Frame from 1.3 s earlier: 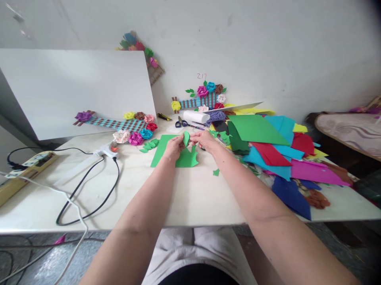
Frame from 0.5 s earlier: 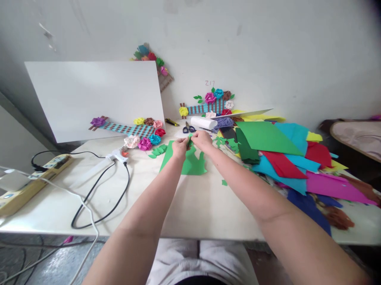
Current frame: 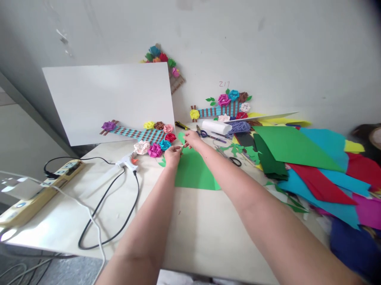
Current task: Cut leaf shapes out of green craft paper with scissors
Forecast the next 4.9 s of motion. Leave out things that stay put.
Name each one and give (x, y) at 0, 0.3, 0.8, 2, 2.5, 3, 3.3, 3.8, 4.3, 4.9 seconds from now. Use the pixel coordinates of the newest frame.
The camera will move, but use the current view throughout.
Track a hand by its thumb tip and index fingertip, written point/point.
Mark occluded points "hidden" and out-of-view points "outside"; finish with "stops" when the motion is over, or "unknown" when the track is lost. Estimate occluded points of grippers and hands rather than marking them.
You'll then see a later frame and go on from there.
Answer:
green paper leaf cutout: (182, 138) (178, 143) stops
green paper leaf template: (181, 149) (185, 162) (182, 164) stops
left hand: (183, 147)/(182, 149) (183, 157)/(184, 156) (156, 145)/(159, 144) (159, 147)/(157, 145) stops
right hand: (182, 137)/(182, 136) (179, 142)/(179, 143) (179, 144)/(179, 145) (177, 144)/(177, 145) (176, 143)/(177, 144) (179, 135)/(176, 140) (176, 145)/(175, 140) (176, 144)/(176, 141) (178, 132)/(176, 139) (182, 132)/(178, 140)

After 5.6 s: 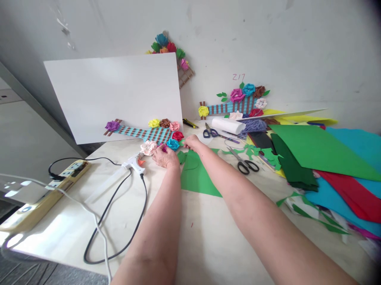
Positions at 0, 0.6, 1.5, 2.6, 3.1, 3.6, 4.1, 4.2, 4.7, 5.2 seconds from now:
green craft paper sheet with cut edge: (198, 172) (198, 172) (198, 172) (198, 172) (198, 172) (207, 170) (207, 168) (206, 170) (208, 185) (210, 176)
green paper leaf cutout: (182, 143) (184, 143) (191, 140) hidden (186, 145) (191, 143) (192, 140) (192, 140) (194, 142) hidden
green paper leaf template: (190, 165) (190, 165) (190, 165) hidden hidden (211, 159) (210, 152) (211, 153) (216, 160) (221, 150)
left hand: (166, 148)/(165, 145) (166, 147)/(165, 144) (176, 143)/(176, 138) (196, 167)/(196, 161) (188, 144)/(188, 145) (190, 143)/(190, 141) (192, 142)/(192, 138) (192, 143)/(192, 138) (192, 145)/(192, 136) (205, 140)/(198, 138)
right hand: (182, 144)/(182, 146) (184, 133)/(184, 140) (194, 140)/(193, 142) (217, 151)/(218, 152) (209, 151)/(209, 154) (214, 158)/(215, 160) (213, 153)/(211, 154) (214, 154)/(213, 155) (218, 158)/(220, 158) (221, 151)/(227, 151)

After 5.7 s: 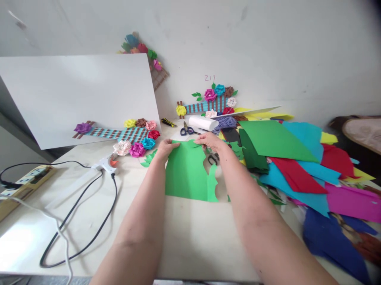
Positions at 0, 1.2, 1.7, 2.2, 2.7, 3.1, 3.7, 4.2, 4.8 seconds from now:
green paper leaf template: (193, 144) (189, 145) (187, 144) (185, 147) stops
left hand: (182, 143)/(177, 143) (185, 142)/(179, 145) (186, 142)/(180, 145) (183, 140)/(182, 148) (186, 145)/(181, 149) (186, 145)/(181, 149) (186, 146)/(181, 149) stops
right hand: (191, 144)/(198, 144) (194, 143)/(199, 145) (186, 140)/(193, 142) (185, 142)/(193, 144) (191, 135)/(193, 142) (186, 142)/(193, 143) (187, 138)/(192, 141) (185, 141)/(191, 143) (184, 142)/(192, 143)

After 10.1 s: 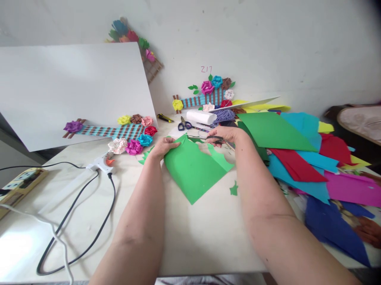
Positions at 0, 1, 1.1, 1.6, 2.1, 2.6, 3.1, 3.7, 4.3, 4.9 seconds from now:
green craft paper sheet with cut edge: (194, 168) (194, 177) (193, 177) (191, 179) stops
large black-handled scissors: (208, 139) (204, 140) (204, 141) (201, 141) stops
right hand: (203, 143)/(209, 143) (200, 146)/(203, 146) stops

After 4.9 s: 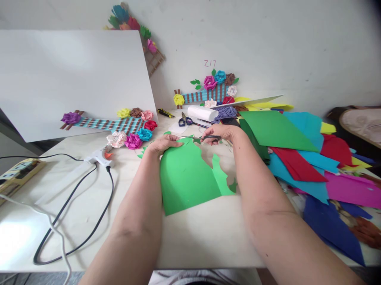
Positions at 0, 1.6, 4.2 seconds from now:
green craft paper sheet with cut edge: (189, 176) (182, 129) (182, 129)
large black-handled scissors: (200, 139) (191, 121) (187, 142)
left hand: (183, 146)/(182, 146) (169, 129)/(169, 132) (166, 130)/(167, 131)
right hand: (202, 144)/(203, 143) (187, 124)/(191, 123) (184, 149)/(185, 148)

